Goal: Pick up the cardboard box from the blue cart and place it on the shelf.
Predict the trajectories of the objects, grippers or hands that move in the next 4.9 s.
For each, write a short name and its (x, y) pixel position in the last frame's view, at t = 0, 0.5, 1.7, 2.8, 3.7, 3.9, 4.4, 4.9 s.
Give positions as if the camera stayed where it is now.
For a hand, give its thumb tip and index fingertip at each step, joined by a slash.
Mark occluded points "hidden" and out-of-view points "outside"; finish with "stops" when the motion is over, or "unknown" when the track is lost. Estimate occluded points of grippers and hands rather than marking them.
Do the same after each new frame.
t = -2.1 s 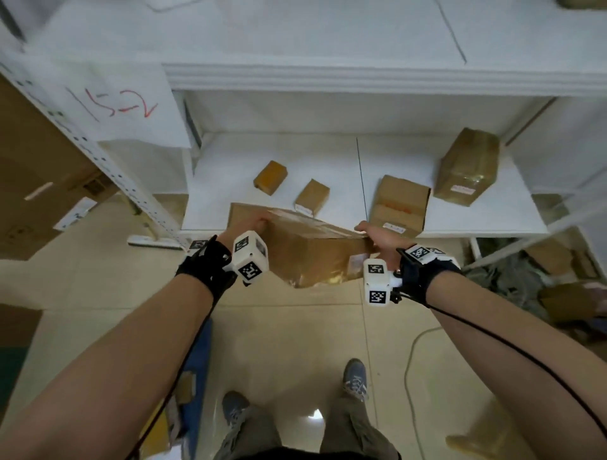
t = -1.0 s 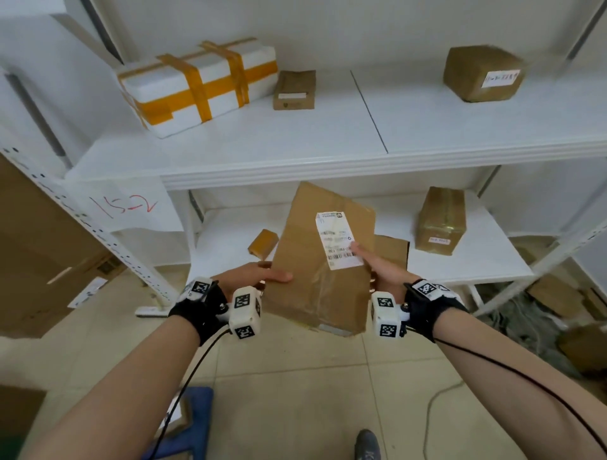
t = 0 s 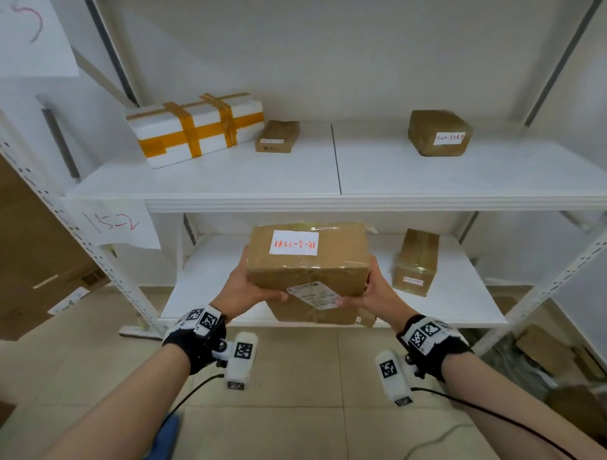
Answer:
large taped cardboard box: (309, 270) (323, 201) outside outside outside outside outside hidden
left hand: (287, 298)/(271, 254) (302, 230)/(288, 163) outside outside outside outside (99, 106)/(78, 113) (95, 283)/(72, 290)
right hand: (335, 305)/(350, 257) (337, 228)/(360, 142) outside outside outside outside (133, 85)/(134, 88) (126, 246)/(126, 246)

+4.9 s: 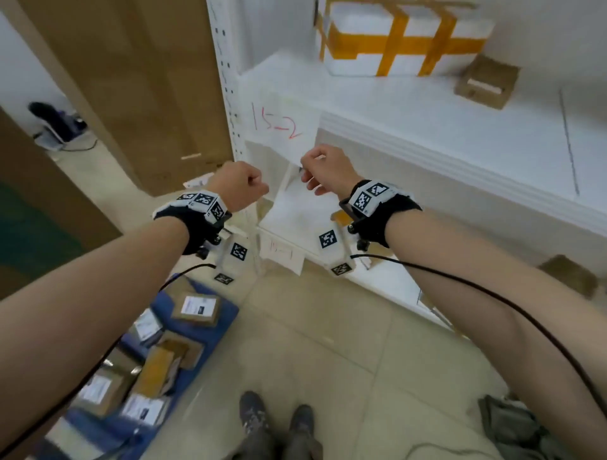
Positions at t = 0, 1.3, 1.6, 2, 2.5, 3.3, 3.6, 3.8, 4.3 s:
long yellow-taped cardboard box: (155, 370) (154, 350) (161, 353) (161, 358) (169, 341) (225, 290) (245, 289) (260, 292) (293, 284)
left hand: (261, 189)/(245, 189) (155, 338)/(147, 352) (156, 339)/(151, 355) (171, 358)/(155, 355) (181, 340)/(163, 336) (224, 272)/(221, 282) (246, 263)/(246, 278) (262, 261)/(260, 280) (294, 261)/(298, 274)
right hand: (306, 162)/(304, 162) (180, 341)/(178, 346) (172, 348)/(177, 353) (168, 348)/(169, 358) (185, 336)/(184, 341) (248, 296)/(251, 306) (270, 284)/(264, 294) (284, 285)/(277, 293) (315, 273)/(308, 287)

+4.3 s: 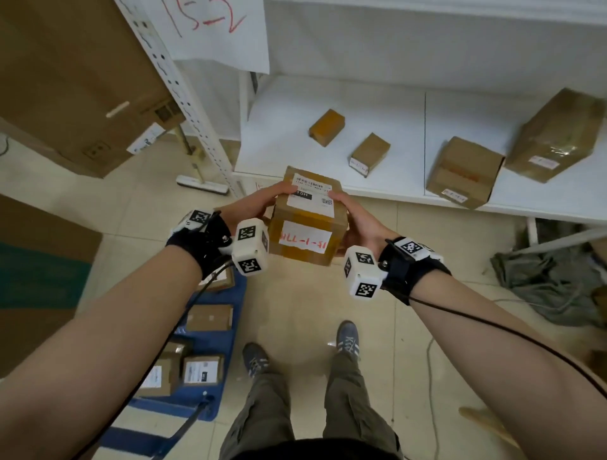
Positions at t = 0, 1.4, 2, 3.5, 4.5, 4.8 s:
long yellow-taped cardboard box: (308, 216) (449, 170) (446, 173) (417, 134) hidden hidden
left hand: (297, 190)/(307, 203) (404, 156)/(401, 179) (425, 167)/(429, 184) (398, 162)/(401, 162) (298, 288)/(302, 292) (257, 310)/(260, 314)
right hand: (325, 196)/(320, 214) (488, 155)/(429, 173) (467, 182)/(438, 195) (409, 166)/(406, 164) (320, 274)/(317, 275) (280, 290)/(278, 292)

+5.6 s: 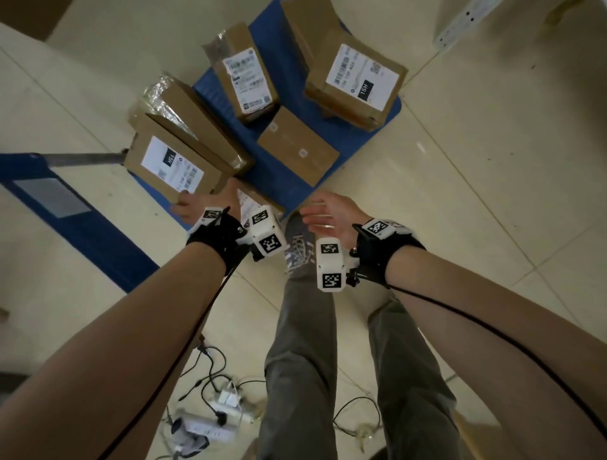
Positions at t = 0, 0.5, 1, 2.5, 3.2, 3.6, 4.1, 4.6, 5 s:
flat brown box with white labels: (175, 163) (179, 161) (183, 159) (514, 293) (602, 309) outside outside outside outside
right hand: (313, 196)/(308, 202) (283, 167)/(280, 172) (287, 179)/(286, 184) (535, 302)/(509, 299) outside outside outside/(605, 325) outside outside

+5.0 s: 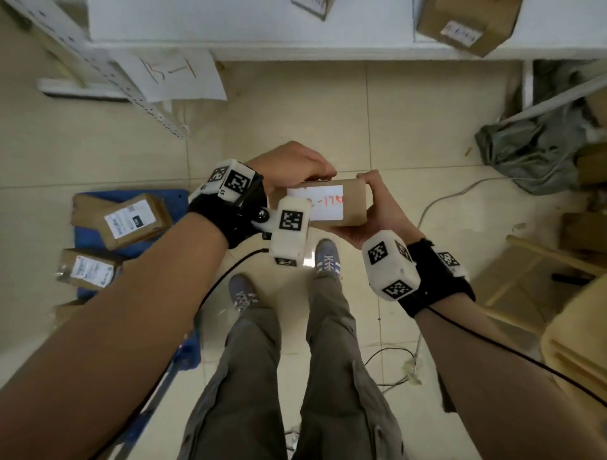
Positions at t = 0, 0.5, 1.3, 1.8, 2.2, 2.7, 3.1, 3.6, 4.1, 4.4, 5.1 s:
flat brown box with white labels: (325, 202) (281, 36) hidden hidden hidden hidden hidden hidden hidden hidden hidden
left hand: (336, 169)/(340, 173) outside unknown
right hand: (353, 178)/(328, 191) outside unknown

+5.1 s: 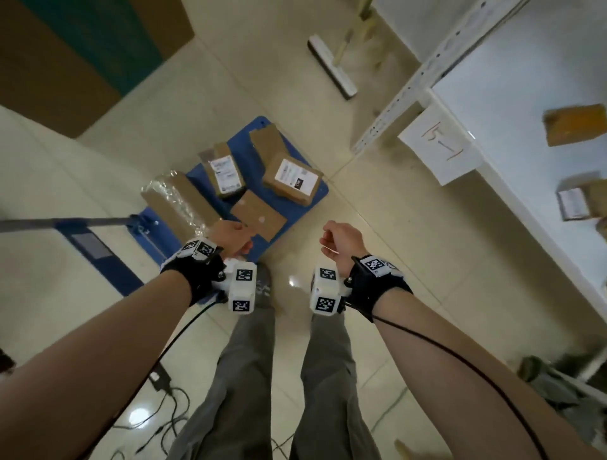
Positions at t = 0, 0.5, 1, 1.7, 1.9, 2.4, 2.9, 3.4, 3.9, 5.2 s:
small yellow-taped labelled box: (222, 258) (222, 258) (222, 258) (218, 271) (228, 273) (285, 246) (329, 265) (380, 263) (413, 264) (591, 275)
small plain brown box: (582, 199) hidden hidden hidden hidden hidden hidden hidden hidden (605, 191)
left hand: (252, 231)/(249, 243) (226, 259)/(228, 266) (219, 269)/(201, 277) (229, 259)/(192, 278) (232, 262)/(210, 277) (269, 238)/(285, 249) (330, 238)/(324, 255) (373, 228)/(366, 251) (414, 241)/(410, 252) outside
right hand: (325, 228)/(327, 228) (273, 244)/(272, 247) (242, 259)/(242, 263) (240, 255)/(240, 263) (252, 254)/(250, 258) (304, 237)/(301, 246) (354, 246)/(349, 253) (394, 266)/(380, 265) (424, 275)/(412, 277) outside/(598, 293)

